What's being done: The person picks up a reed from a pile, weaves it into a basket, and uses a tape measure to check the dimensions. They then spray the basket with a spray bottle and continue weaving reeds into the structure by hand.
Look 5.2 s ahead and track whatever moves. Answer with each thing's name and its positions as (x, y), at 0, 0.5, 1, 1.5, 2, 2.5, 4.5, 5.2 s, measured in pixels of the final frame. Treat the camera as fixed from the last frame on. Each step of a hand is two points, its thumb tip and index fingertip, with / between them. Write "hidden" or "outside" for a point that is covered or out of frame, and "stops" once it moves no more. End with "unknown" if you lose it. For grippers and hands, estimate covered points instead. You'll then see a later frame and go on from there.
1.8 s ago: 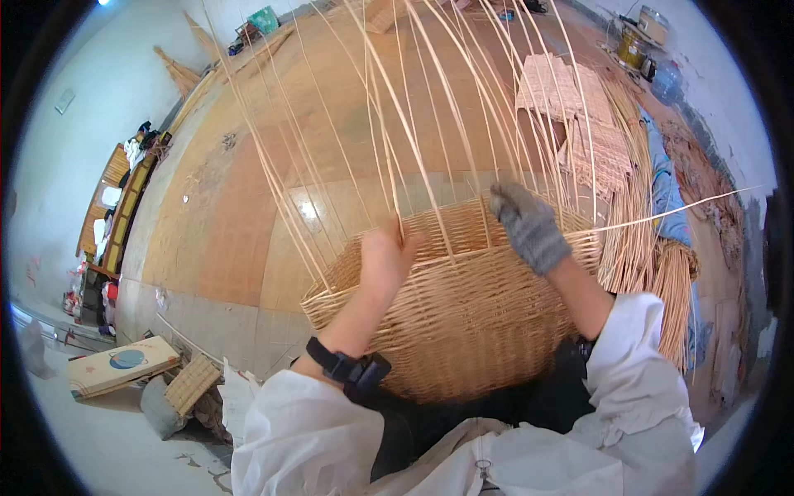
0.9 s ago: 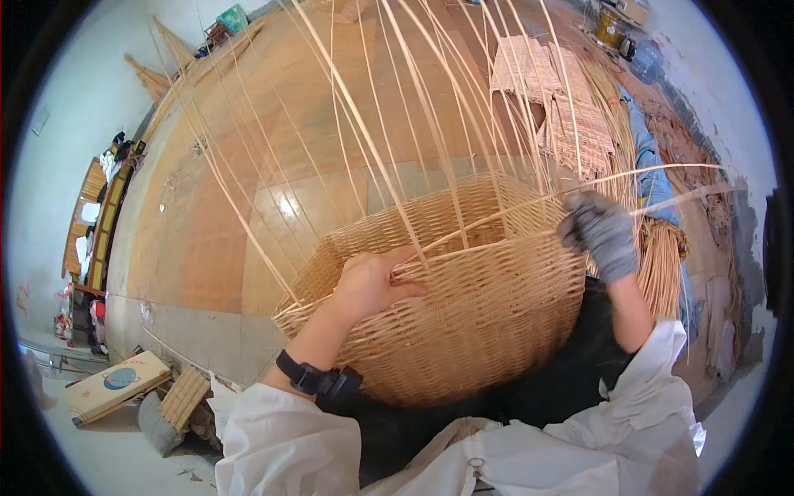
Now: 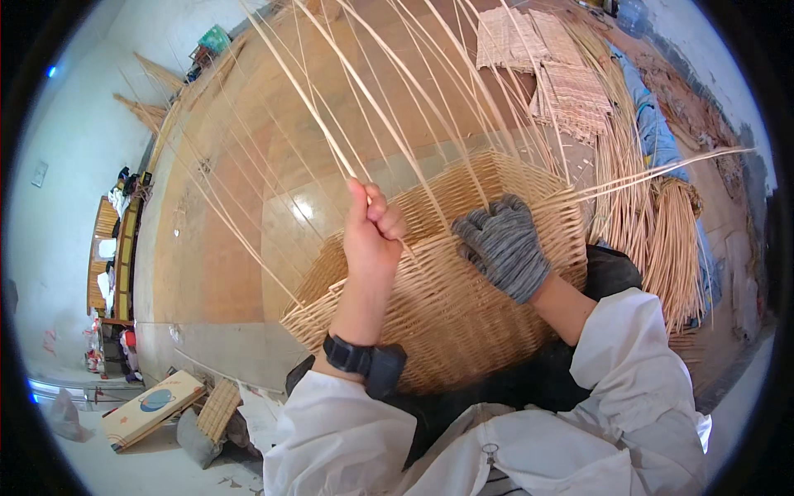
left hand: (351, 183)/(372, 194) (398, 174)/(408, 183) (416, 233)/(413, 219) (425, 238)/(427, 220) (444, 268)/(433, 224) (444, 271)/(445, 234) unknown
right hand: (467, 246)/(462, 225) (467, 248)/(463, 227) (433, 122)/(439, 132) (488, 10)/(491, 7) (532, 180)/(528, 158) (490, 237)/(486, 218) (535, 342)/(534, 334) (555, 237)/(561, 232)

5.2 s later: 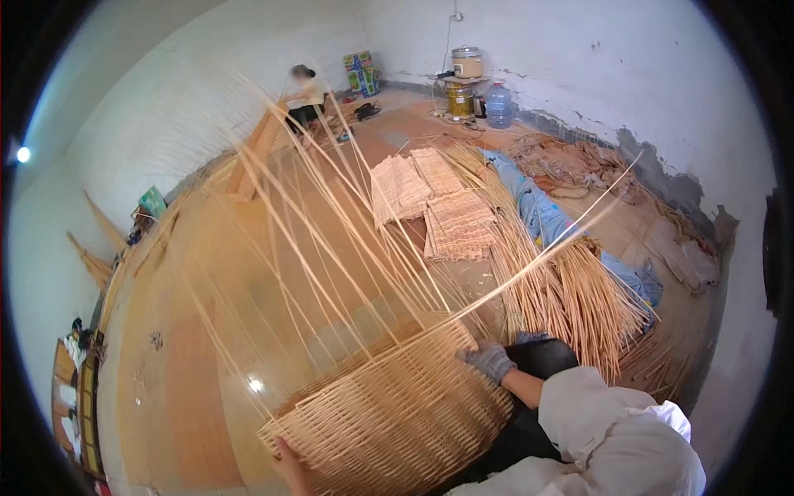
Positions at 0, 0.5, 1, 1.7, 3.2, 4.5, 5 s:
rectangular wicker basket: (387, 415) (430, 337) (437, 288) stops
left hand: (274, 437)/(275, 437) (353, 274)/(335, 267) (367, 449)/(349, 431) (338, 490)/(294, 494) outside/(287, 495) (309, 491)/(303, 485) (309, 487)/(313, 483)
right hand: (458, 356)/(467, 348) (534, 321)/(537, 316) (491, 338)/(512, 323) (507, 360)/(509, 354) (450, 385)/(461, 362) (501, 371)/(500, 372) (361, 299)/(369, 294)

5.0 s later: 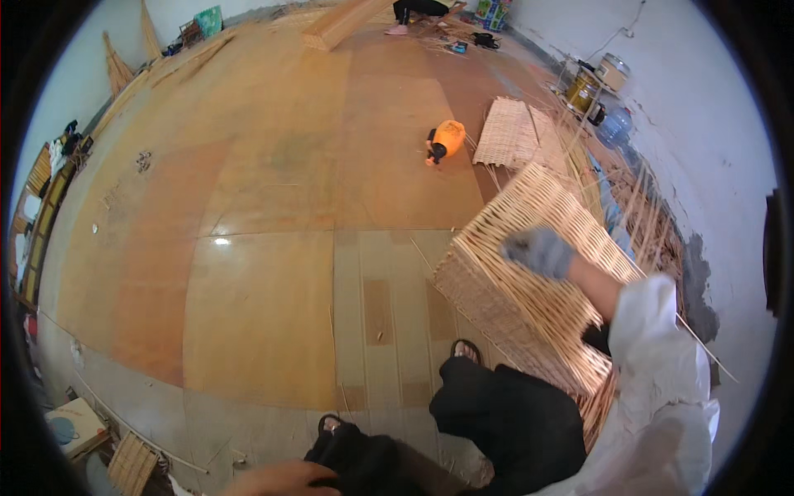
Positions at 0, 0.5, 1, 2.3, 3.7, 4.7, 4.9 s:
orange pump spray bottle: (447, 139) (447, 139) (441, 139) (374, 251) (496, 430) (454, 443) (458, 441)
left hand: (335, 487)/(330, 472) (340, 276)/(322, 262) (337, 276)/(319, 262) (356, 272)/(318, 229) unknown
right hand: (511, 251)/(513, 248) (475, 153)/(483, 151) (465, 156)/(473, 137) (429, 194)/(393, 189) (520, 429)/(515, 425) (423, 482)/(408, 462) (440, 485)/(431, 470)

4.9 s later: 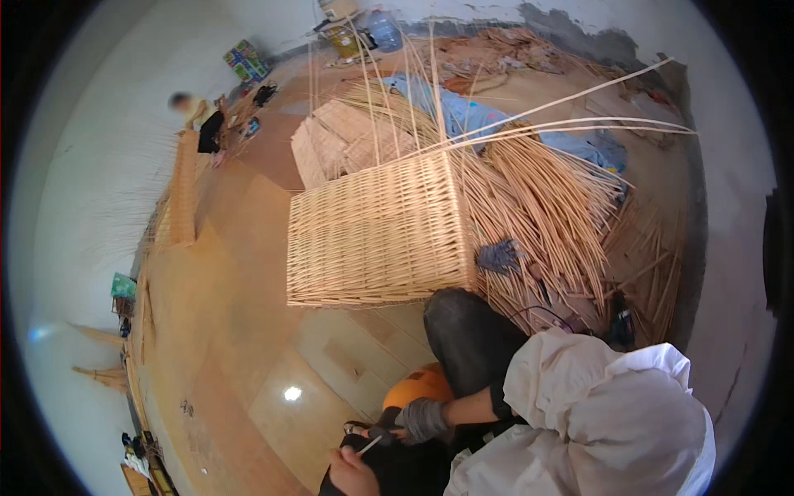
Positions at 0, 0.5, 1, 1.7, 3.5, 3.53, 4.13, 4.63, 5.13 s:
orange pump spray bottle: (409, 399) (408, 406) (402, 408) (399, 411) (540, 224) (558, 233) (582, 228) (674, 246) (497, 149)
left hand: (347, 448)/(348, 454) (302, 453)/(306, 463) (310, 454)/(314, 462) (348, 446)/(349, 452) (346, 451)/(337, 454) (346, 449)/(337, 452) (344, 425)/(338, 429) (346, 424)/(339, 426) (436, 284)/(407, 263)
right hand: (402, 440)/(392, 433) (388, 443)/(383, 438) (390, 446)/(392, 440) (399, 447)/(392, 440) (560, 161)/(559, 199) (577, 168)/(578, 203) (624, 168)/(622, 188) (700, 197)/(694, 216) (472, 81)/(457, 99)

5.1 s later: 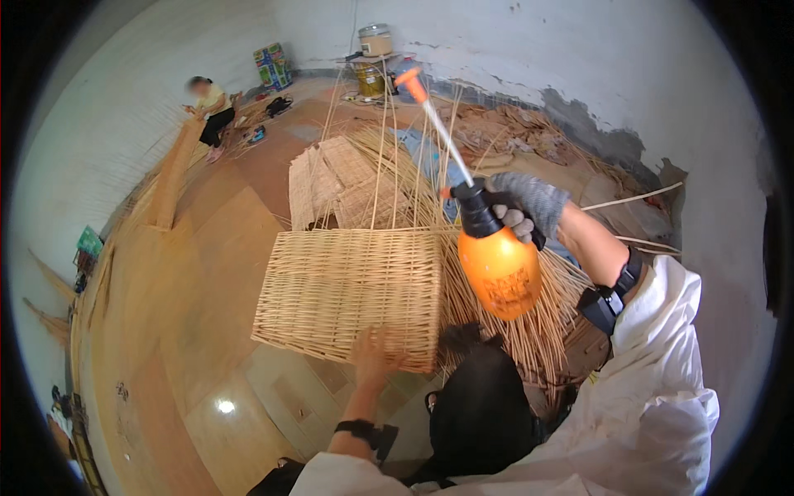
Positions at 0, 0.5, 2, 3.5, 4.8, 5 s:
orange pump spray bottle: (496, 258) (535, 138) (391, 95) (506, 173) (318, 160) (294, 205)
left hand: (402, 356)/(379, 330) (426, 368)/(398, 337) (444, 292)/(402, 264) (437, 297)/(396, 269) (446, 294)/(408, 261) (446, 293)/(410, 261)
right hand: (493, 188)/(474, 202) (530, 70)/(544, 95) (382, 15)/(382, 34) (495, 133)/(493, 140) (318, 70)/(319, 76) (290, 123)/(291, 132)

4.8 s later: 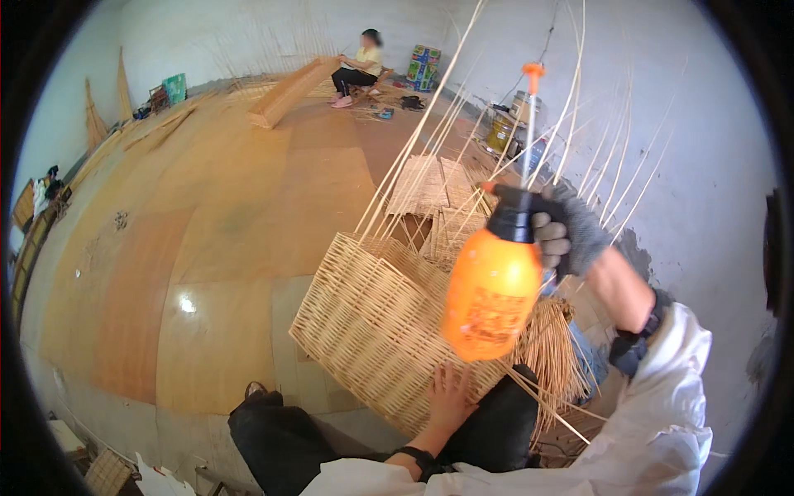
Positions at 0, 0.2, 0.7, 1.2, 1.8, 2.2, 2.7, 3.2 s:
rectangular wicker basket: (399, 332) (391, 337) (402, 330) (401, 333) (411, 331) (408, 333) (412, 328) (418, 327)
orange pump spray bottle: (495, 280) (435, 285) (456, 216) (567, 196) (607, 350) (609, 358) (599, 353) (622, 308)
right hand: (550, 196)/(554, 215) (481, 205)/(481, 222) (518, 149)/(511, 163) (665, 147)/(662, 168) (640, 295)/(640, 320) (624, 316)/(630, 338) (618, 305)/(608, 307) (662, 283)/(654, 298)

